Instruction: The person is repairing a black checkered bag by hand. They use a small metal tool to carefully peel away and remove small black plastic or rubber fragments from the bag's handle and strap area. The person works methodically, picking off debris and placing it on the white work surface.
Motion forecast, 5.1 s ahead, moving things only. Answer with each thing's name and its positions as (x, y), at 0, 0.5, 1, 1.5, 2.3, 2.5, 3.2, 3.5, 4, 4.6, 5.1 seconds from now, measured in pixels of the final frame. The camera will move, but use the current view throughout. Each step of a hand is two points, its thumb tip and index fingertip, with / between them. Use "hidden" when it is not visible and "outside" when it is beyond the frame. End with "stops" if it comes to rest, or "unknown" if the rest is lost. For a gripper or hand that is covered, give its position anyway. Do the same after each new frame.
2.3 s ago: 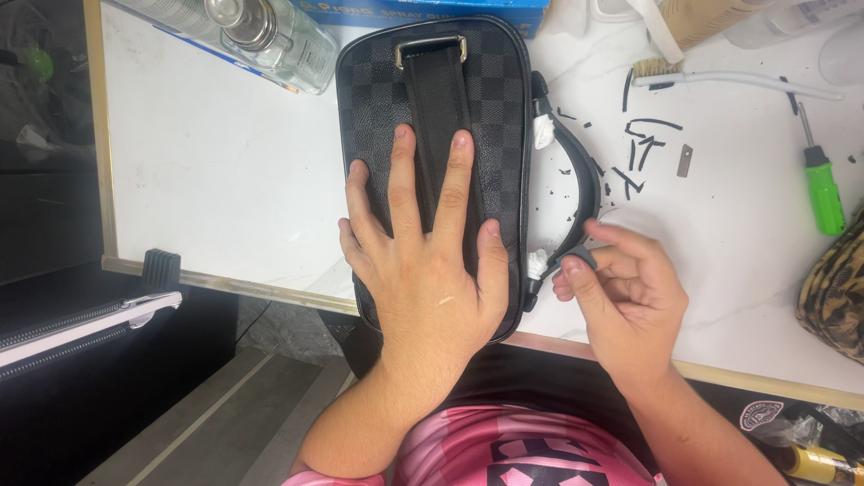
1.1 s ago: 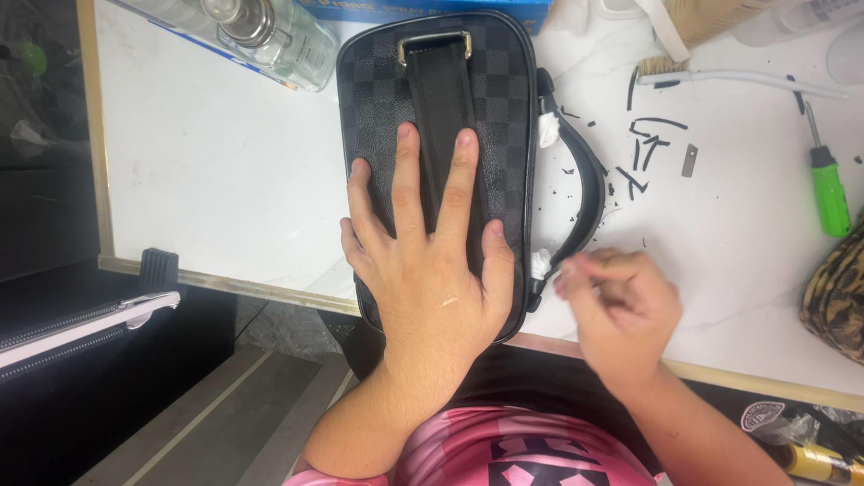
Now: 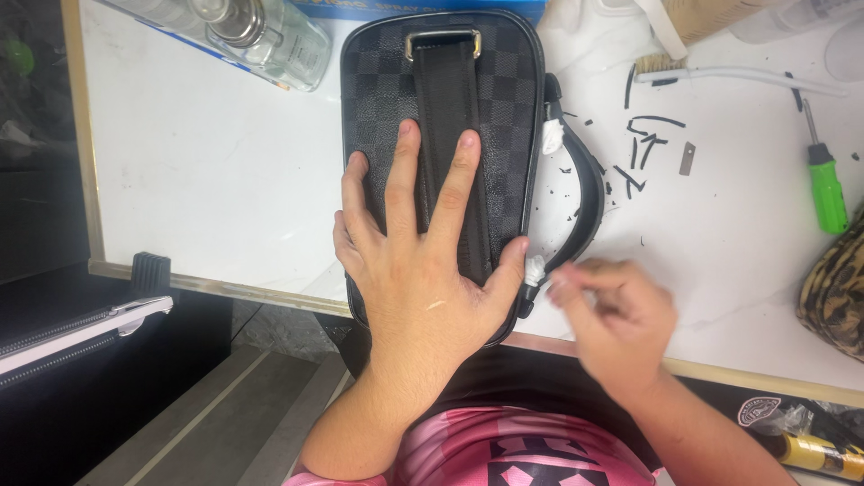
black checkered bag: (440, 178) (452, 187) (451, 189) (391, 245) (354, 288) (354, 283) (407, 250) (445, 244) (446, 248) (457, 230) (456, 214)
left hand: (516, 249)/(475, 142) (519, 254)/(484, 148) (516, 255)/(484, 150) (462, 303)/(422, 199) (440, 332)/(403, 208) (445, 331)/(415, 189) (487, 316)/(481, 166) (508, 319)/(526, 170) (505, 323)/(525, 174) (512, 313)/(525, 176) (511, 305)/(528, 172)
right hand: (565, 282)/(571, 278) (563, 290)/(570, 284) (569, 288)/(576, 284) (520, 310)/(524, 306) (516, 312)/(521, 309) (513, 317)/(516, 312) (549, 305)/(552, 297) (574, 307)/(575, 299) (598, 282)/(598, 274) (607, 272)/(610, 266) (615, 247)/(622, 245)

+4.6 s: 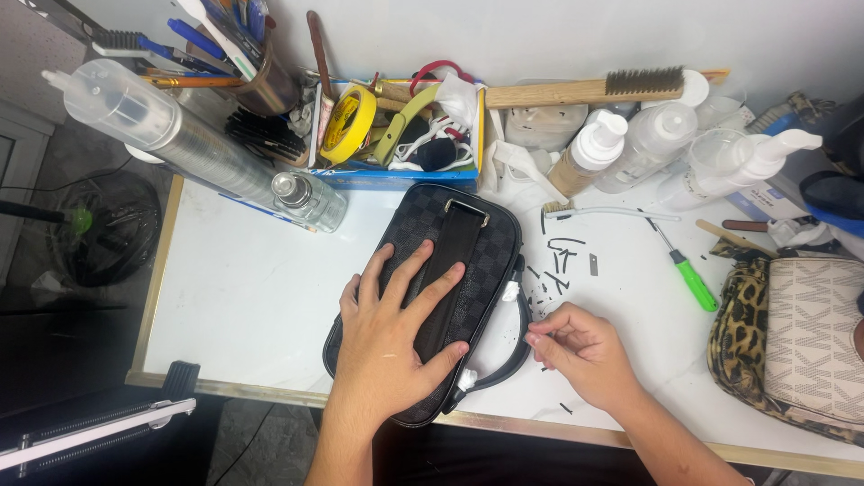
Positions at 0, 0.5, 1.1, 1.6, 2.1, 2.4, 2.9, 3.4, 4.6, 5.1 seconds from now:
black checkered bag: (428, 302) (427, 294) (429, 294) (428, 291) (433, 292) (437, 293) (459, 308) (472, 326) (472, 320) (467, 316)
left hand: (464, 354)/(460, 272) (464, 349)/(461, 270) (465, 348)/(462, 271) (464, 346)/(461, 270) (469, 345)/(462, 268) (497, 369)/(490, 346) (557, 389)/(550, 348) (565, 425)/(558, 291) (564, 312)/(545, 306) (562, 379)/(581, 310)
right hand: (533, 339)/(534, 336) (535, 323)/(539, 321) (532, 294)/(536, 294) (534, 309)/(539, 310) (543, 352)/(547, 344) (581, 342)/(589, 325) (570, 345)/(537, 328) (602, 314)/(568, 329) (593, 293)/(558, 302) (593, 296)/(563, 305)

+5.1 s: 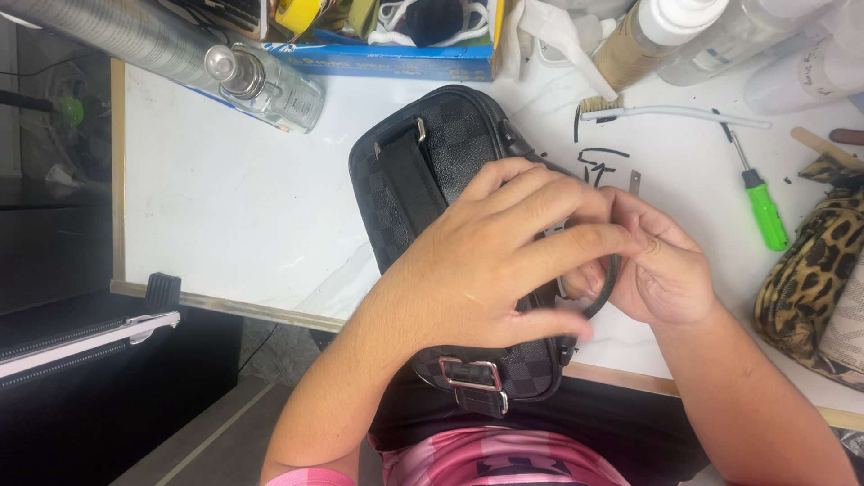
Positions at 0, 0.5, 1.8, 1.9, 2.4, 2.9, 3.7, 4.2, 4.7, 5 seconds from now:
black checkered bag: (459, 246) (450, 253) (449, 273) (448, 273) (447, 270) (378, 270) (411, 246) stops
left hand: (580, 333)/(620, 245) (605, 301)/(610, 211) (540, 184)/(515, 163) (527, 175)/(506, 155) (385, 246)/(364, 111) (343, 342)/(264, 330) (476, 266)/(459, 208) (498, 198)/(495, 133) (501, 200)/(485, 125) (496, 188)/(482, 134)
right hand: (637, 222)/(594, 231) (622, 231)/(569, 210) (637, 246)/(597, 273) (634, 251)/(593, 274) (534, 334)/(512, 252) (514, 338)/(455, 327) (555, 248)/(539, 192) (546, 255)/(533, 194) (549, 257)/(535, 195) (546, 258)/(539, 187)

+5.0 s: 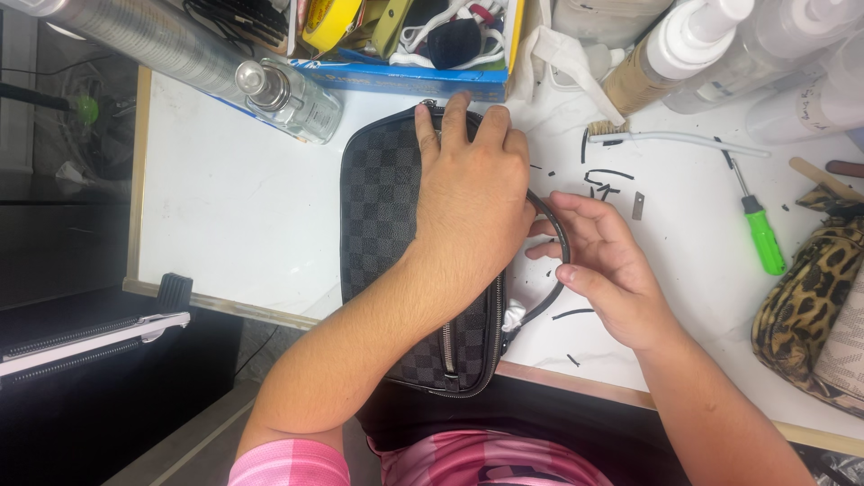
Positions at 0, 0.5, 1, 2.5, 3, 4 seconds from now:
small dark blue sanding pad: hidden hidden hidden (610, 290) (614, 281) (595, 260)
left hand: (512, 200)/(501, 148) (519, 196)/(508, 143) (520, 190)/(505, 122) (538, 282)/(530, 273) (529, 209)/(529, 146) (564, 246)/(583, 221)
right hand: (558, 269)/(554, 200) (570, 261)/(563, 194) (564, 302)/(567, 237) (602, 311)/(620, 281) (615, 293)/(632, 268) (604, 256)/(606, 246)

